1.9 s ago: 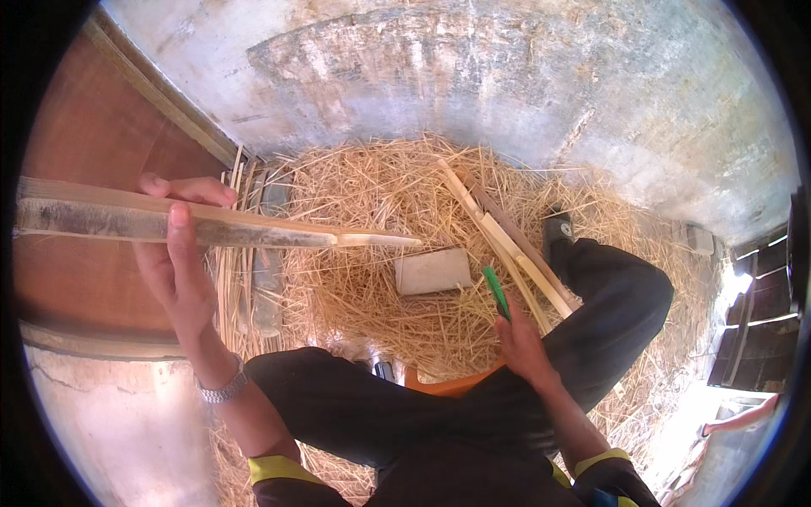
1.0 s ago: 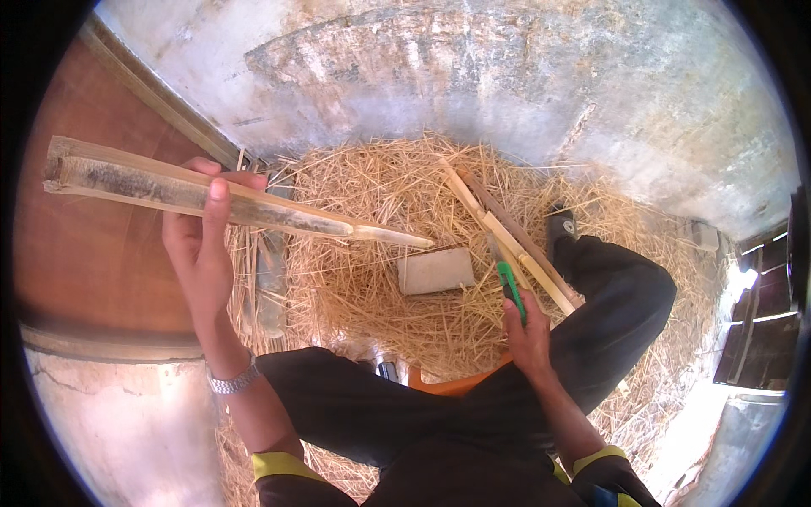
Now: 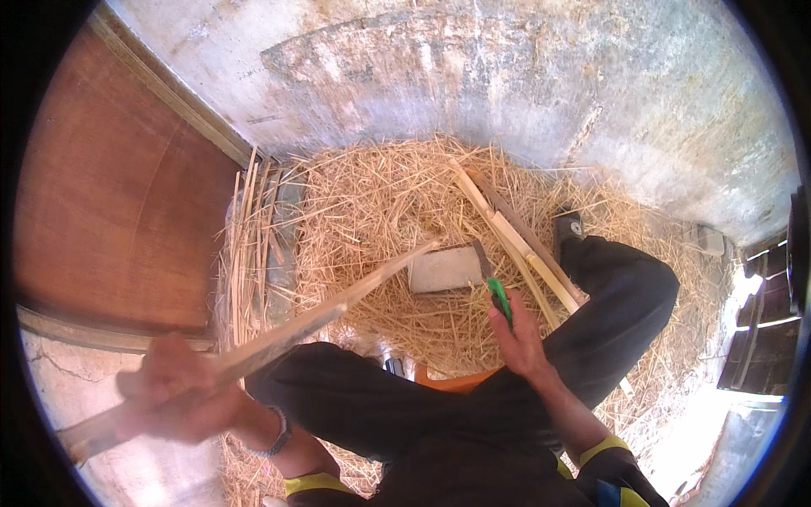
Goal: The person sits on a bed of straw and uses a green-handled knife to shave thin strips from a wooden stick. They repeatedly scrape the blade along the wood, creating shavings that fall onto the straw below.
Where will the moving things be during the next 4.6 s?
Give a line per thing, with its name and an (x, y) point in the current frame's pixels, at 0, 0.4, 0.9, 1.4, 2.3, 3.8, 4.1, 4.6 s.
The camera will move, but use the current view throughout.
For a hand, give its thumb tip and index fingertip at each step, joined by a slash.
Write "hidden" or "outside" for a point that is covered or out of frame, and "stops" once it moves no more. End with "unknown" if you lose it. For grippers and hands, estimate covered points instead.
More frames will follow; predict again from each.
split bamboo stick: (279, 340) (294, 374) (313, 358) (325, 349) (322, 353) (316, 356) (335, 354) (334, 340)
green-handled utility knife: (495, 289) (496, 289) (476, 287) (407, 334) (362, 371) (352, 295) (381, 280) (356, 445)
left hand: (123, 425)/(156, 386) (158, 474)/(182, 426) (220, 442)/(242, 377) (251, 448)/(272, 380) (273, 441)/(269, 381) outside/(218, 453) (329, 493)/(284, 433) (318, 455)/(262, 448)
right hand: (494, 312)/(495, 296) (495, 310)/(494, 297) (470, 304)/(474, 297) (412, 352)/(415, 329) (378, 388)/(380, 362) (356, 309)/(350, 279) (378, 307)/(373, 274) (384, 465)/(369, 430)

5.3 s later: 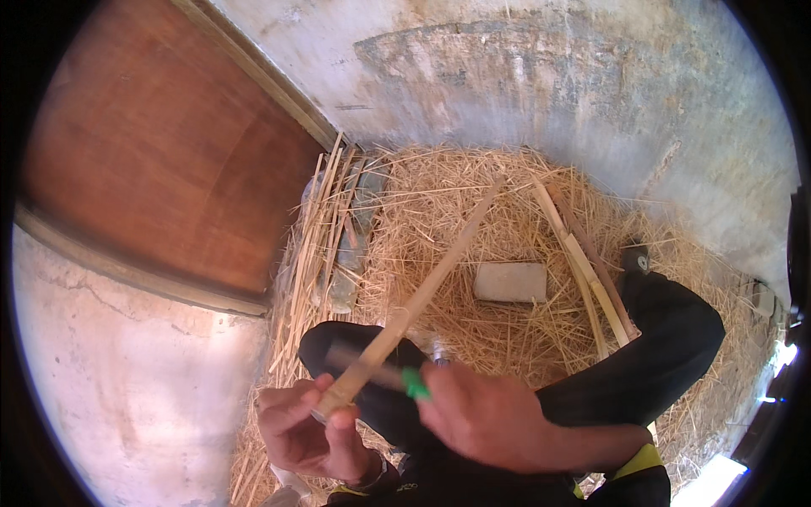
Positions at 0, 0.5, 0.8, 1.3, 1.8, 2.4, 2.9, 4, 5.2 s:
split bamboo stick: (412, 309) (398, 292) (398, 289) (404, 286) (396, 289) (407, 294) (393, 295) (397, 298) (398, 291)
green-handled utility knife: (409, 382) (432, 317) (443, 289) (440, 278) (417, 315) (421, 320) (433, 303) (463, 265) (446, 280)
left hand: (336, 414)/(300, 390) (301, 394)/(279, 376) (292, 388)/(270, 369) (290, 392)/(273, 374) (287, 389)/(270, 375) (297, 392)/(289, 386) (279, 389)/(274, 381) (286, 395)/(277, 382) (275, 383)/(273, 380)
right hand: (422, 398)/(446, 384) (439, 340)/(458, 328) (442, 315)/(458, 309) (452, 292)/(462, 284) (428, 339)/(431, 309) (428, 340)/(443, 328) (440, 321)/(454, 313) (467, 280)/(477, 274) (448, 295)/(460, 289)

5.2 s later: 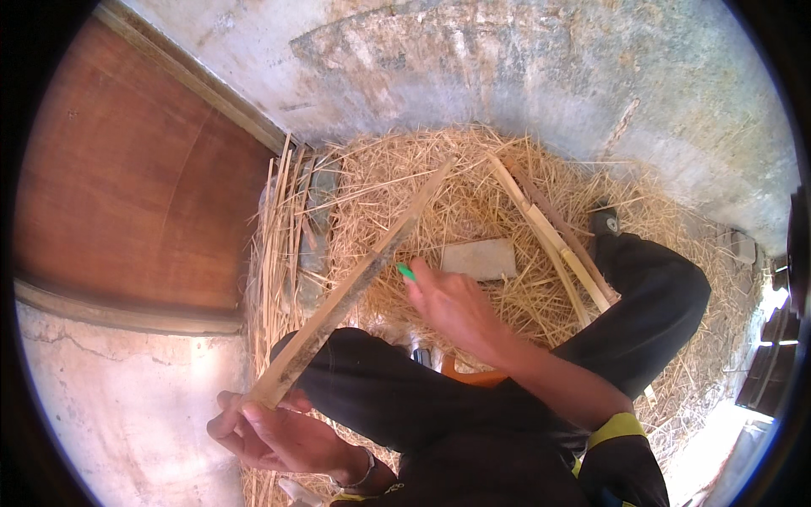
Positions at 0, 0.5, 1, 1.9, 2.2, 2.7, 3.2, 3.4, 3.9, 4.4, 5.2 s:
green-handled utility knife: (404, 270) (377, 309) (377, 360) (375, 313) (372, 326) (383, 276) (407, 241) (389, 261) (448, 218) (348, 329) (341, 337)
left hand: (240, 407)/(239, 404) (266, 431)/(247, 412) (278, 438)/(246, 407) (267, 419)/(244, 391) (265, 423)/(239, 395) (253, 419)/(236, 394) (243, 409)/(236, 387) (236, 411)/(232, 390) (257, 423)/(243, 397) (242, 409)/(226, 388) (244, 397)/(239, 387)
right hand: (408, 285)/(421, 277) (377, 336)/(394, 316) (386, 371)/(415, 365) (380, 325)/(412, 325) (382, 329)/(408, 330) (395, 281)/(418, 287) (411, 253)/(432, 260) (398, 268)/(417, 272) (453, 227)/(466, 241) (358, 340)/(386, 335) (345, 354)/(387, 355)

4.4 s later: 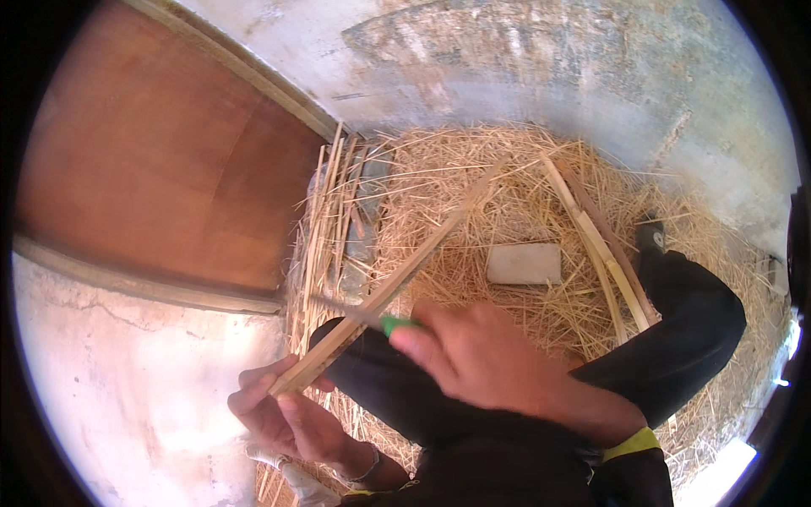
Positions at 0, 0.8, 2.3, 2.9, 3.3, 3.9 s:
green-handled utility knife: (390, 326) (383, 334) (372, 352) (378, 336) (385, 332) (374, 309)
left hand: (274, 397)/(261, 375) (279, 385)/(273, 374) (286, 385)/(269, 369) stops
right hand: (400, 338)/(427, 335) (385, 351)/(426, 355) (374, 370)/(409, 363) (380, 354)/(412, 348) (402, 314)/(410, 385) (390, 358)/(376, 334)

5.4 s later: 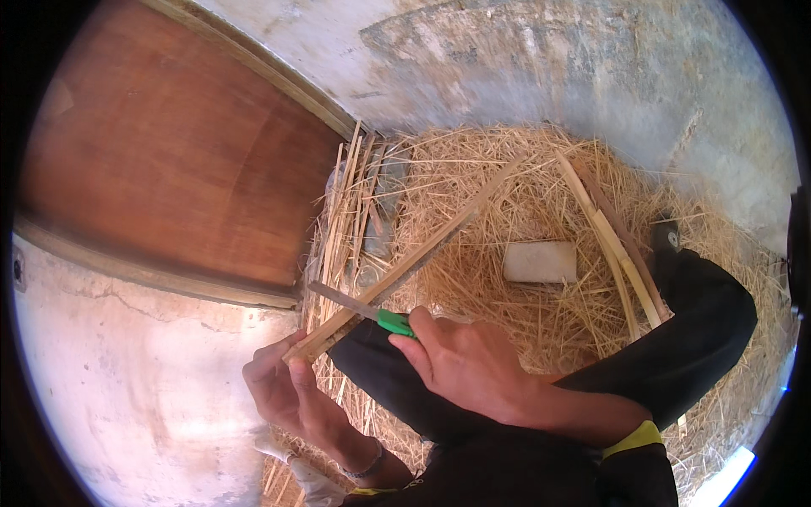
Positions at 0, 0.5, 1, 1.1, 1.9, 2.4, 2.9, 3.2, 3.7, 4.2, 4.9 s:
split bamboo stick: (403, 269) (404, 268) (398, 264) (404, 264) (415, 276) (398, 273) (398, 294) (401, 291) (394, 283) (395, 277) (402, 265)
green-handled utility knife: (388, 319) (399, 299) (414, 288) (423, 272) (538, 212) (579, 172) (368, 372) (385, 353) (433, 289) (397, 314) (453, 256)
left hand: (292, 357)/(282, 344) (298, 351)/(289, 342) (282, 348)/(278, 340) (287, 351)/(283, 342) (299, 375)/(289, 359) (290, 355)/(280, 342) (330, 376)/(302, 365) (332, 374)/(309, 362) (321, 356)/(302, 344) (313, 352)/(297, 339) (286, 349)/(277, 337)
right hand: (400, 343)/(428, 331) (410, 318)/(430, 299) (428, 303)/(449, 296) (436, 289)/(455, 286) (532, 226)/(541, 228) (583, 191)/(591, 212) (385, 401)/(420, 390) (396, 384)/(432, 376) (434, 315)/(458, 310) (409, 334)/(436, 327) (456, 275)/(474, 274)

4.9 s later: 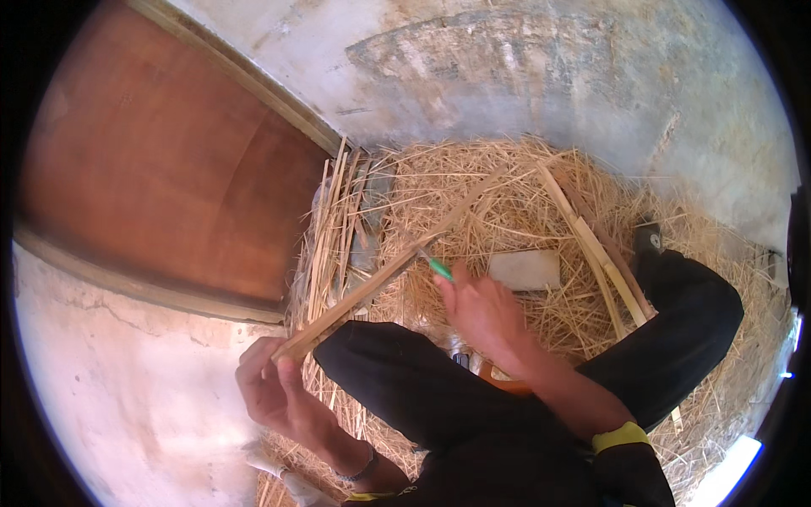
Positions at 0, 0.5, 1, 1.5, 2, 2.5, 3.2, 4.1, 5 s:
split bamboo stick: (387, 273) (394, 267) (382, 271) (388, 280) (385, 274) (388, 273) (385, 270) (386, 263) (408, 296)
green-handled utility knife: (436, 265) (480, 229) (474, 268) (394, 307) (383, 320) (383, 311) (392, 301) (400, 279) (444, 294)
left hand: (278, 353)/(270, 343) (280, 361)/(269, 348) (282, 352)/(272, 345) (304, 358)/(287, 348) (289, 353)/(277, 341) (292, 352)/(280, 341) (284, 345)/(274, 335) (277, 341)/(270, 332) (327, 386)/(311, 365)
right hand: (439, 283)/(456, 282) (476, 249)/(487, 254) (481, 284)/(505, 292) (403, 334)/(434, 331) (394, 342)/(420, 336) (396, 325)/(422, 322) (407, 316)/(428, 311) (411, 296)/(430, 292) (451, 312)/(469, 305)

